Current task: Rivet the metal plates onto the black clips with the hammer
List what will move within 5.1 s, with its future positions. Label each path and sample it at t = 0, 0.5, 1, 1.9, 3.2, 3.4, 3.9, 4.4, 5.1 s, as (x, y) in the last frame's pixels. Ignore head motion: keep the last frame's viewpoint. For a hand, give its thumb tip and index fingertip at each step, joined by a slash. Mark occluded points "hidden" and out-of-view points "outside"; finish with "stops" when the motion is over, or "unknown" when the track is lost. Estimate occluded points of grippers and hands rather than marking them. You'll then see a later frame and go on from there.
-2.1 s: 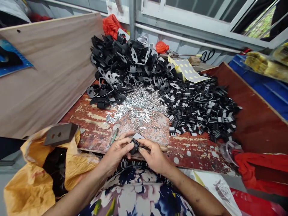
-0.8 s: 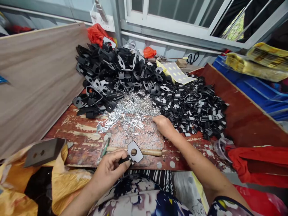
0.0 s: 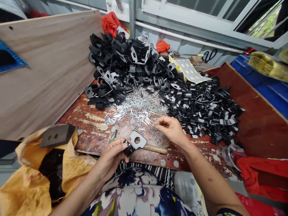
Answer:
green-headed hammer with wooden handle: (147, 148) (147, 148) (147, 148) (126, 145) (126, 142) (126, 141) (127, 142) (134, 140) (133, 142)
black plate with round hole: (136, 142) (128, 138) (127, 138) (100, 155) hidden hidden hidden hidden hidden
black plate with round hole: hidden hidden hidden hidden hidden hidden (88, 151) (103, 124) (104, 127)
small black clip: (129, 149) (125, 148) (122, 150) hidden hidden hidden hidden hidden hidden
small silver rivet pin: (154, 124) (128, 145) hidden hidden hidden hidden hidden hidden hidden
left hand: (129, 144)/(130, 148) (124, 138)/(126, 143) (125, 141)/(124, 146) (96, 149)/(99, 159) (93, 107)/(92, 99) (98, 97)/(101, 97) (100, 134)/(95, 141) (91, 144)/(90, 136) (107, 134)/(99, 137)
right hand: (156, 126)/(155, 126) (133, 142)/(130, 146) (129, 148)/(123, 153) (140, 155)/(129, 145) (140, 148)/(132, 142) (140, 148)/(133, 141) (141, 148)/(132, 140) (150, 144)/(146, 137) (168, 137)/(165, 134)

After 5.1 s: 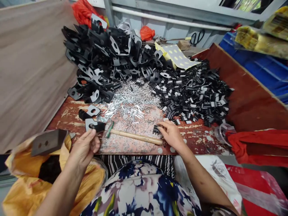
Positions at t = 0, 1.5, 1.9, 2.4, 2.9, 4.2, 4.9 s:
black plate with round hole: (94, 125) (134, 138) (131, 138) (131, 139) (131, 140) (133, 138) (125, 134)
small black clip: (157, 129) (134, 145) (129, 144) (129, 144) (128, 145) (127, 144) (119, 143)
left hand: (99, 132)/(92, 136) (133, 145)/(136, 149) (130, 143)/(132, 149) (128, 146)/(129, 151) (128, 146)/(128, 150) (129, 141)/(124, 149) (120, 134)/(122, 140)
right hand: (162, 126)/(159, 124) (140, 140)/(133, 139) (136, 146)/(129, 141) (154, 119)/(154, 120) (149, 124)/(150, 125) (156, 128)/(153, 131) (136, 135)/(138, 136)

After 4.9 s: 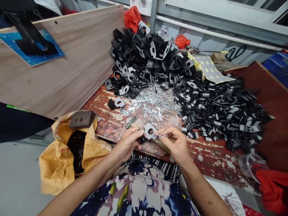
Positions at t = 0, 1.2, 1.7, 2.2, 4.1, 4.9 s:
green-headed hammer with wooden handle: (134, 125) (142, 132) (141, 134) (132, 138) (157, 139) (157, 139)
black plate with round hole: (148, 132) (115, 159) (116, 141) (114, 142) hidden hidden
black plate with round hole: (117, 104) (117, 104) (117, 104) (117, 104) hidden (133, 135)
small silver rivet pin: (157, 135) (113, 147) hidden hidden hidden hidden
left hand: (145, 131)/(144, 137) (112, 147)/(117, 145) (113, 135)/(115, 144) (113, 135)/(114, 144) unknown
right hand: (160, 136)/(161, 137) (149, 140)/(149, 138) (153, 148)/(146, 135) (147, 147)/(140, 137) (189, 132)/(183, 123) (190, 131)/(187, 129)

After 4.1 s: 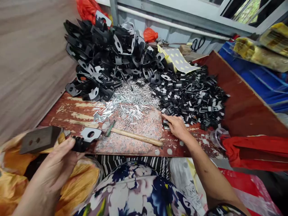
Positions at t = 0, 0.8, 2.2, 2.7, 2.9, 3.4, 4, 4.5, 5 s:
black plate with round hole: hidden (109, 141) (128, 135) (137, 148) (128, 142) (118, 137) (116, 139) (115, 140) (113, 139)
small black clip: (166, 123) (166, 123) (127, 140) (123, 147) (121, 150) (111, 142) (110, 145) (111, 146) (108, 147)
right hand: (168, 122)/(162, 115) (169, 122)/(166, 121) (148, 117)/(148, 119) (139, 163)/(142, 154) (148, 131)/(145, 134) (150, 124)/(145, 123) (145, 136)/(143, 135) (140, 137)/(140, 140) (129, 138)/(122, 139)

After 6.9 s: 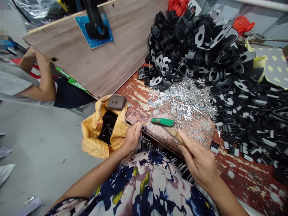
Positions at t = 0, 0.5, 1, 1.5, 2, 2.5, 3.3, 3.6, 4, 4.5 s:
green-headed hammer with wooden handle: (173, 132) (159, 133) (163, 132) (170, 128) (173, 129) (180, 131) stops
black plate with round hole: (156, 81) (156, 81) (156, 81) (156, 81) (155, 82) (152, 98) (185, 140) (188, 137) (186, 134) (182, 135)
small black clip: (215, 148) (215, 148) (215, 148) (215, 148) (215, 148) (215, 148) (205, 140) (185, 143) (181, 140) (177, 139)
left hand: (141, 124)/(141, 132) (141, 125)/(140, 133) (138, 125)/(138, 131) (117, 113)/(117, 111) (150, 84)/(149, 79) (151, 95)/(149, 92) (182, 146)/(176, 147) (192, 145)/(186, 147) (184, 142)/(181, 145) (182, 141)/(174, 142)
right hand: (180, 145)/(176, 130) (170, 142)/(164, 130) (172, 141)/(167, 130) (175, 136)/(171, 127) (176, 136)/(172, 126) (203, 142)/(198, 133) (211, 144)/(205, 138) (194, 142)/(188, 139) (187, 145)/(181, 138) (197, 130)/(193, 132)

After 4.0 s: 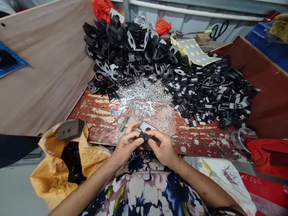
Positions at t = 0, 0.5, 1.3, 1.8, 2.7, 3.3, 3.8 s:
green-headed hammer with wooden handle: (125, 124) (125, 124) (125, 124) (125, 124) (125, 124) (139, 130) (124, 138)
black plate with round hole: (146, 130) (144, 133) (146, 135) (139, 133) (134, 127) (107, 152) (105, 147)
small black clip: (144, 137) (141, 138) (140, 139) (133, 136) hidden hidden hidden
small silver rivet pin: hidden hidden hidden (159, 120) (131, 131) (110, 143) hidden
left hand: (145, 139)/(145, 142) (144, 138)/(139, 143) (142, 138)/(136, 144) (129, 127)/(134, 132) (133, 127)/(134, 131) (104, 143)/(109, 144) (106, 139)/(110, 148)
right hand: (150, 139)/(143, 136) (159, 121)/(156, 124) (159, 110)/(156, 111) (162, 120)/(161, 120) (137, 133)/(131, 133) (148, 135)/(151, 135) (142, 143)/(132, 135)

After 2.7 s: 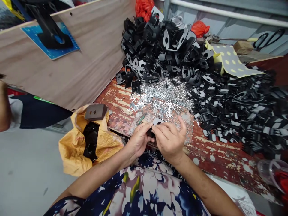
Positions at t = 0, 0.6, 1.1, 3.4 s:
green-headed hammer with wooden handle: (142, 118) (154, 129) (141, 133) (160, 129)
black plate with round hole: (156, 125) (126, 141) (124, 136) hidden
small silver rivet pin: (151, 128) (127, 134) hidden hidden
left hand: (154, 124)/(153, 128) (123, 132)/(125, 134) (124, 129)/(125, 138) (122, 119)/(122, 110)
right hand: (157, 132)/(150, 130) (162, 136)/(165, 136) (157, 143)/(149, 132) (210, 138)/(203, 130)

